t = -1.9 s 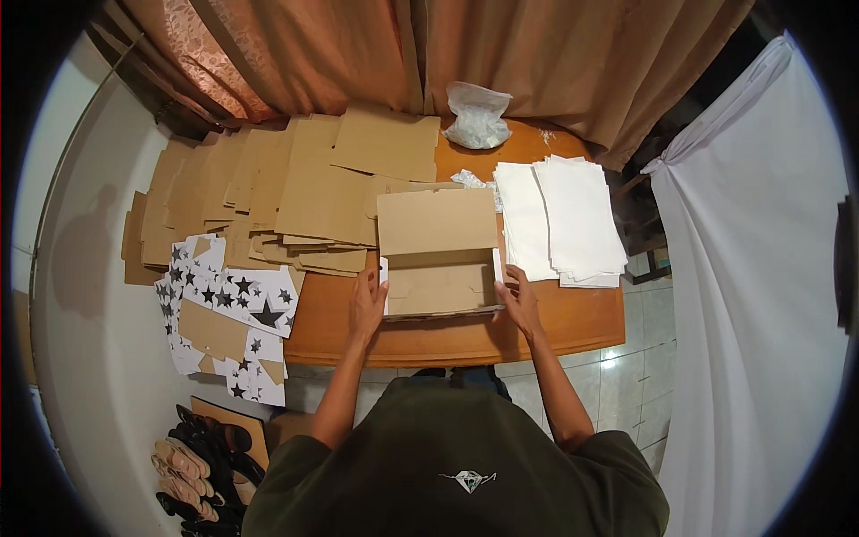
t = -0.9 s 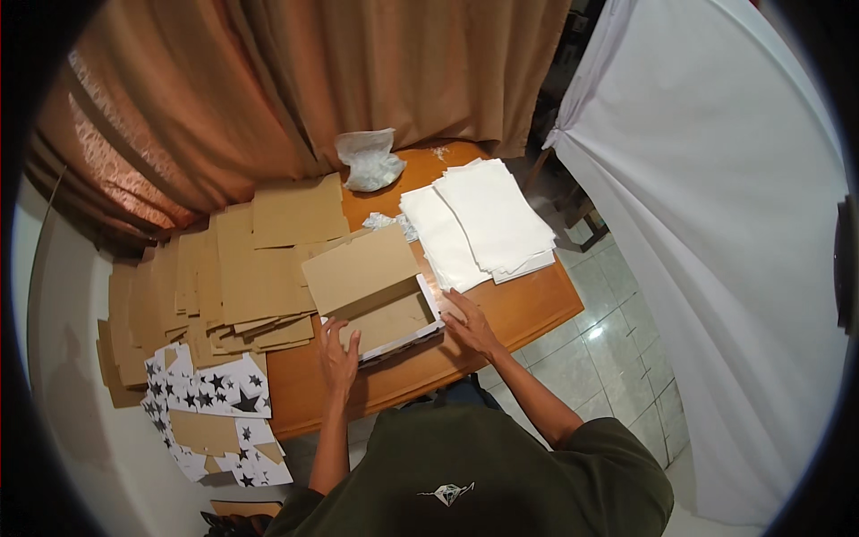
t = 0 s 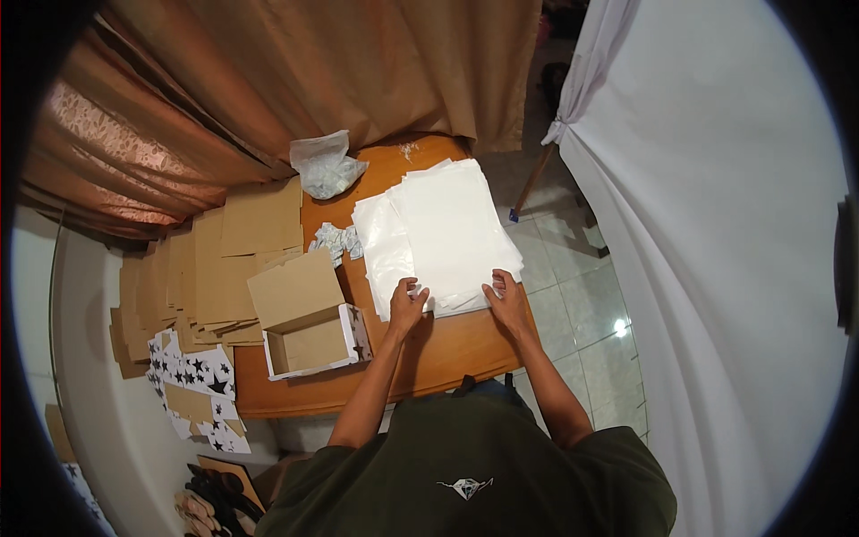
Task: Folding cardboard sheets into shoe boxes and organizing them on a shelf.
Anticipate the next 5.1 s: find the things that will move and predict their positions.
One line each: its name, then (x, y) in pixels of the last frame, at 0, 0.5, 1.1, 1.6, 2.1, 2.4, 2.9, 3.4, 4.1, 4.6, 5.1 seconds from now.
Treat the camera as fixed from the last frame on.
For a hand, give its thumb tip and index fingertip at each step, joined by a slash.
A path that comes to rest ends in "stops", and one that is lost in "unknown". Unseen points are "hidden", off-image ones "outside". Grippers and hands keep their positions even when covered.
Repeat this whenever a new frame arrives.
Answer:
white tissue paper sheet: (454, 234) (456, 232) (450, 231) (415, 231) (355, 265) (338, 311) (305, 370) (287, 332) (293, 338) (322, 341) (336, 346)
left hand: (427, 289)/(414, 279) (430, 271)/(412, 260) (407, 265)/(399, 263) (378, 247)/(373, 247) (332, 294)/(329, 296) (325, 351)/(319, 348) (255, 379)/(280, 358) (264, 361)/(252, 345) (275, 353)/(265, 337) (316, 356)/(317, 330) (324, 356)/(333, 329)
right hand: (483, 285)/(494, 271) (482, 259)/(494, 240) (479, 255)/(496, 237) (471, 258)/(487, 242) (430, 249)/(412, 258) (373, 283)/(368, 260) (322, 328)/(310, 301) (342, 297)/(348, 277) (337, 329)/(326, 309) (354, 347)/(338, 325) (359, 336)/(344, 324)

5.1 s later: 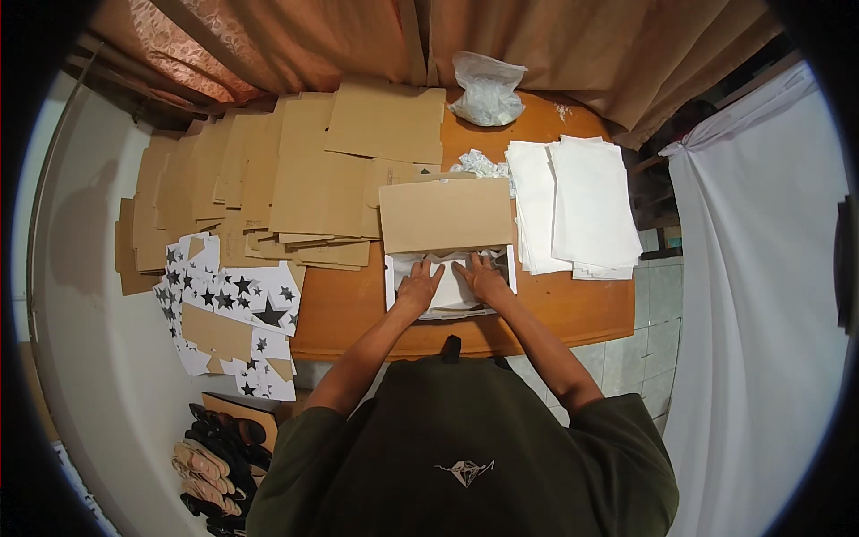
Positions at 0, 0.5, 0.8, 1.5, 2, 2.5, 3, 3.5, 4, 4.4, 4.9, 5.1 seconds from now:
white tissue paper sheet: (450, 286) (442, 290) (426, 289) (427, 282) (415, 286) stops
small silica gel packet: hidden hidden hidden hidden hidden hidden hidden (508, 187) (501, 229) (441, 270) (416, 280) (414, 282)
left hand: (421, 294)/(440, 265) (410, 294)/(435, 264) (396, 294)/(419, 263) (405, 302)/(417, 267) (476, 250)/(469, 234) (507, 221)/(496, 212) (493, 200)/(487, 186) (501, 183)/(498, 184) (490, 234)/(488, 227) (434, 274)/(431, 268) (408, 290)/(403, 278) (404, 312)/(401, 301)
right hand: (471, 279)/(454, 263) (463, 283)/(443, 265) (450, 282)/(428, 263) (454, 282)/(436, 258) (509, 255)/(514, 237) (522, 219)/(522, 208) (505, 191)/(498, 182) (510, 183)/(507, 179) (502, 227)/(497, 222) (449, 268)/(445, 262) (435, 278)/(433, 264) (439, 298)/(440, 289)

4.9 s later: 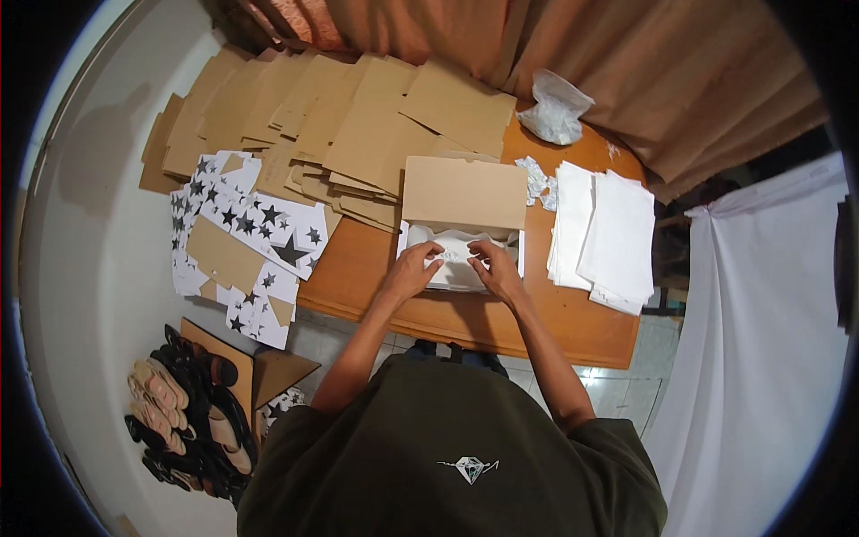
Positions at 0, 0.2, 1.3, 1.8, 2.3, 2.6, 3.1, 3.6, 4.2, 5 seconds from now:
star-patterned shoe box: (462, 231) (462, 231) (462, 231) (458, 234) (461, 238) (461, 253) stops
left hand: (443, 262)/(440, 251) (433, 282)/(433, 272) (433, 265)/(435, 257) (440, 167)/(444, 144) (450, 184)/(452, 163) (446, 224)/(447, 211) (445, 282)/(448, 269) (443, 287)/(447, 281) (446, 297)/(444, 287) (449, 298)/(452, 281)
right hand: (470, 259)/(472, 247) (471, 278)/(471, 271) (475, 268)/(475, 265) (483, 178)/(488, 149) (487, 179)/(491, 169) (492, 224)/(493, 220) (478, 284)/(480, 269) (478, 293)/(475, 285) (466, 299)/(471, 289) (462, 296)/(468, 282)

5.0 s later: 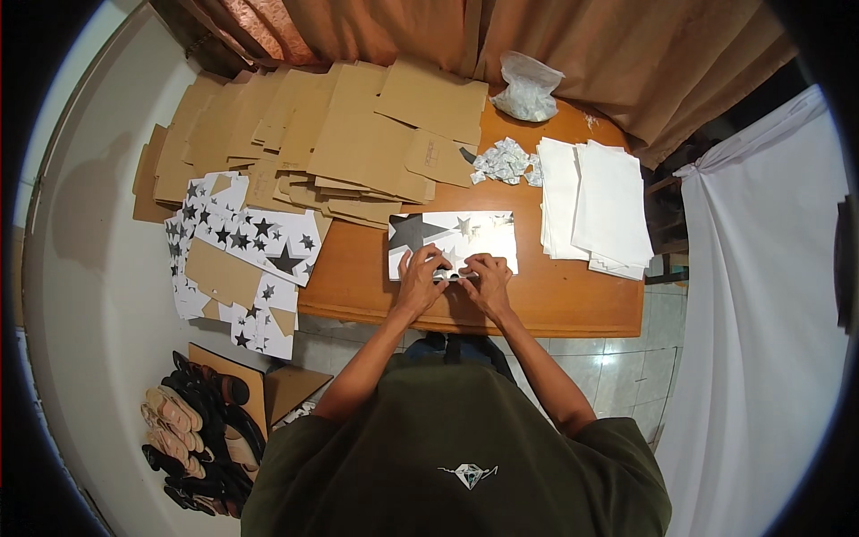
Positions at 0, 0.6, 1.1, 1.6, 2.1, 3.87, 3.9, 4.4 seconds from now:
left hand: (447, 285)/(447, 267) (429, 279)/(445, 263) (443, 281)/(444, 261) (445, 281)/(445, 261) (438, 274)/(446, 259) (448, 283)/(450, 275) stops

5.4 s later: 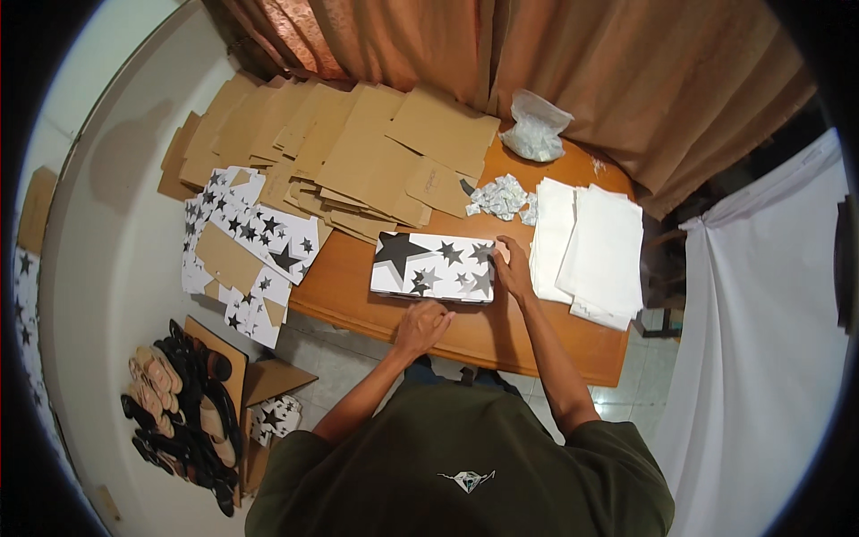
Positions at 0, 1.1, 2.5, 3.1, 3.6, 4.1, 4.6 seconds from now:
star-patterned shoe box: (434, 267) (370, 362) hidden hidden hidden hidden hidden
left hand: (455, 317)/(447, 313) (402, 395)/(343, 402) unknown
right hand: (494, 252)/(500, 238) (428, 341)/(405, 308) unknown

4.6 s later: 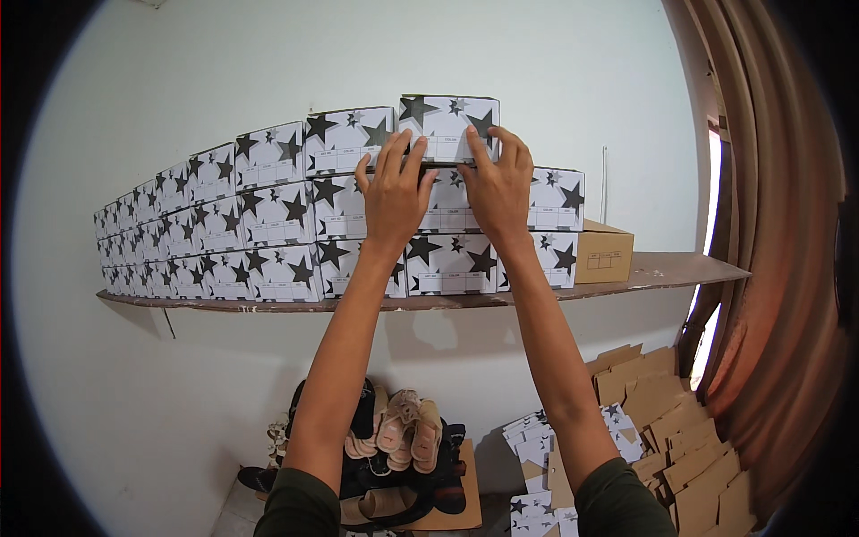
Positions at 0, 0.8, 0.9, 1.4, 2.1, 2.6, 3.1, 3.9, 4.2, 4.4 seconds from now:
flat star-patterned cardboard box blank: (548, 477) (548, 477) (548, 477) (548, 477) (548, 477) (548, 477) (548, 477) (569, 483) stops
left hand: (432, 173)/(427, 142) (446, 202)/(436, 157) (446, 217)/(430, 168) (476, 416)/(466, 367) outside/(604, 536) outside outside/(570, 536) (581, 526)/(573, 519) (573, 516)/(571, 513) (571, 505)/(568, 501)
right hand: (464, 169)/(473, 132) (456, 198)/(477, 148) (456, 215)/(484, 161) (527, 399)/(556, 355) outside outside outside (600, 534)/(611, 524) (603, 531)/(614, 519) outside/(616, 512)

